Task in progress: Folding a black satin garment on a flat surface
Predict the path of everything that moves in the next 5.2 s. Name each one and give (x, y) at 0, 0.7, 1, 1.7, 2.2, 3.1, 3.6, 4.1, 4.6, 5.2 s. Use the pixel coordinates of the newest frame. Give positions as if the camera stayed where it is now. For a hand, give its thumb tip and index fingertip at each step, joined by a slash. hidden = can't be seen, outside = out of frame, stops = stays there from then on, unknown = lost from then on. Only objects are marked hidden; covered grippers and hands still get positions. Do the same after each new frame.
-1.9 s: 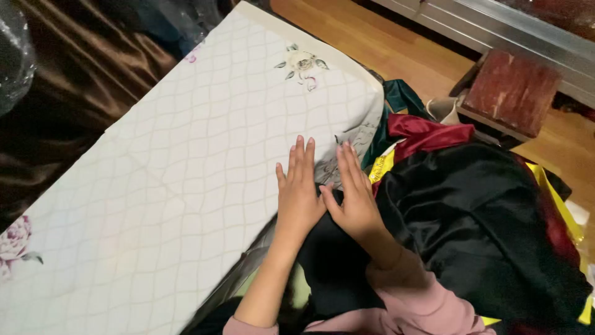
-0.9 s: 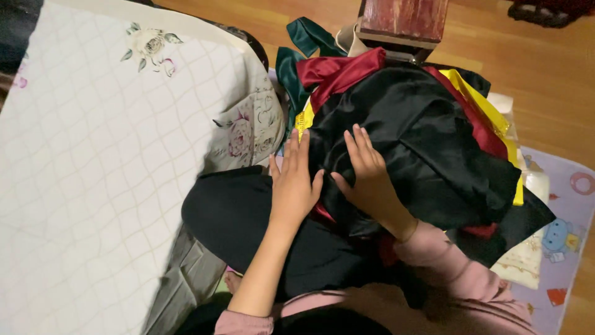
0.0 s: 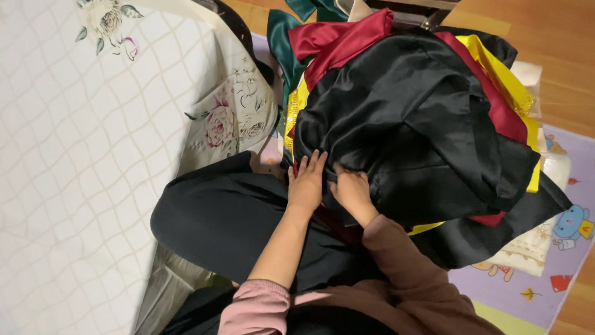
black satin garment: (409, 126) (402, 129) (390, 117) (366, 164) (315, 178) outside outside outside (42, 296) (26, 314)
left hand: (312, 189)/(324, 154) (326, 164)/(315, 163) (335, 167)/(328, 174) (320, 150)/(286, 128) (266, 201)/(236, 163) outside outside outside outside outside
right hand: (331, 186)/(336, 164) (327, 191)/(348, 171) (328, 174)/(362, 127) (369, 146)/(365, 138) (319, 169)/(320, 150) outside outside outside outside (87, 332)/(44, 305)

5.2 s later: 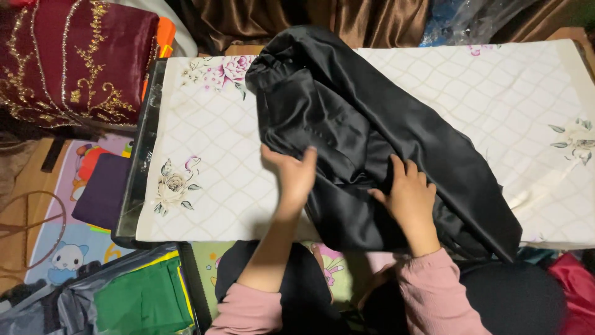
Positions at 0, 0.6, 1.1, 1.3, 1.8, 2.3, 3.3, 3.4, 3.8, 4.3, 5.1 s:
black satin garment: (372, 140) (365, 129) (358, 123) (355, 119) (352, 117) (365, 116) (354, 105) (348, 102) (362, 105) (360, 95) (356, 110)
left hand: (311, 152)/(264, 145) (338, 177)/(328, 135) (311, 141)/(308, 127) (320, 141)/(318, 135) (323, 135)/(311, 124) (348, 129)/(363, 142) (327, 144)/(284, 130) (330, 140)/(284, 131) (290, 118)/(310, 132) (304, 128)/(313, 133) (317, 154)/(302, 134)
right hand: (372, 192)/(394, 159) (390, 181)/(407, 140) (457, 121)/(452, 95) (402, 146)/(406, 128) (364, 158)/(370, 154) (399, 95)/(396, 81) (457, 85)/(461, 75) (409, 127)/(412, 133) (393, 151)/(394, 143) (383, 99)/(393, 94) (423, 179)/(423, 167)

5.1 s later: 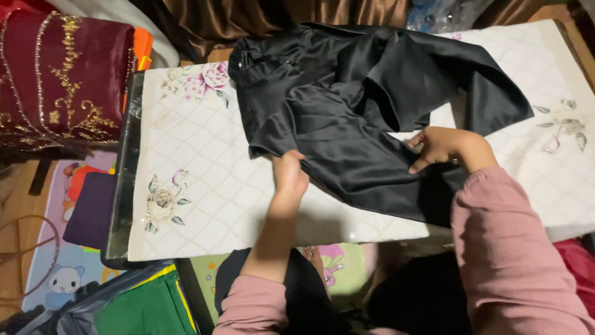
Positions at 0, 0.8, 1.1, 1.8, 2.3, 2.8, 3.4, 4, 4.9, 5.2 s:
black satin garment: (344, 107) (340, 121) (351, 112) (355, 120) (349, 134) (347, 133) (353, 134) stops
left hand: (307, 153)/(292, 133) (354, 184)/(352, 173) (360, 136)/(362, 118) (359, 144)/(357, 109) (388, 183)/(388, 158) (370, 182)/(360, 156) (441, 210)/(438, 181) (441, 210)/(438, 181) (399, 190)/(385, 164) (397, 190)/(385, 165)
right hand: (415, 173)/(415, 160) (438, 168)/(443, 148) (443, 168)/(443, 160) (466, 151)/(472, 136) (400, 183)/(402, 160) (479, 200)/(499, 175) (515, 230)/(522, 234) (493, 207)/(505, 199) (488, 192)/(499, 172) (488, 192)/(499, 171)

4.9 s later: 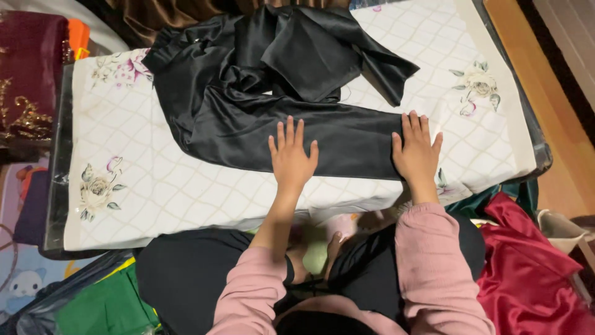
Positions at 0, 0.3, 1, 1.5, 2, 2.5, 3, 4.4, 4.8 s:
left hand: (315, 144)/(301, 121) (315, 144)/(302, 122) (314, 145)/(301, 124) (313, 146)/(301, 124) (310, 150)/(312, 131) (271, 146)/(258, 126) (272, 146)/(264, 127) (262, 145)/(263, 127) (273, 139)/(269, 119)
right hand: (394, 134)/(404, 115) (394, 134)/(404, 114) (362, 146)/(361, 125) (339, 148)/(335, 127) (324, 151)/(319, 130) (299, 148)/(300, 121) (301, 140)/(304, 117) (288, 137)/(281, 116) (274, 130)/(269, 103)

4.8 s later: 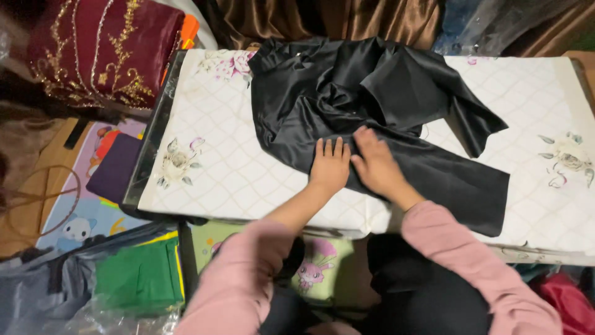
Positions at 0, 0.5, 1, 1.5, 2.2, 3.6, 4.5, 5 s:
left hand: (346, 164)/(346, 145) (331, 158)/(326, 138) (334, 140)/(333, 114) (321, 132)/(323, 110) (368, 160)/(362, 141) (431, 204)/(438, 172) (435, 215)/(451, 188) (436, 192)/(446, 176)
right hand: (353, 157)/(356, 131) (384, 160)/(388, 141) (352, 154)/(353, 131) (395, 155)/(406, 130) (467, 180)/(487, 168) (456, 194)/(467, 177) (493, 229)/(509, 248) (445, 184)/(452, 162)

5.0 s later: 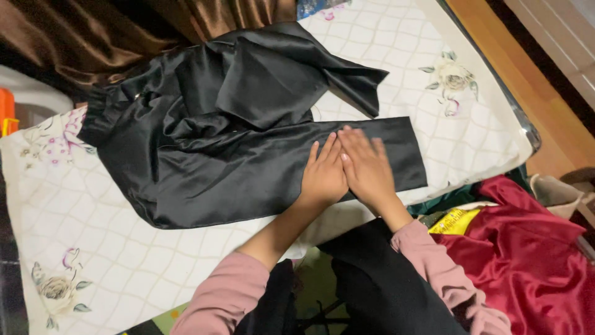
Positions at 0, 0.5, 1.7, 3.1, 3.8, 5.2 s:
left hand: (344, 163)/(345, 143) (283, 165)/(269, 139) (263, 178)/(263, 150) (254, 170)/(244, 143) (360, 161)/(356, 130) (362, 148)/(363, 120)
right hand: (344, 157)/(340, 131) (390, 149)/(420, 134) (260, 181)/(255, 161) (316, 152)/(318, 126) (394, 129)/(421, 114) (398, 138)/(409, 114)

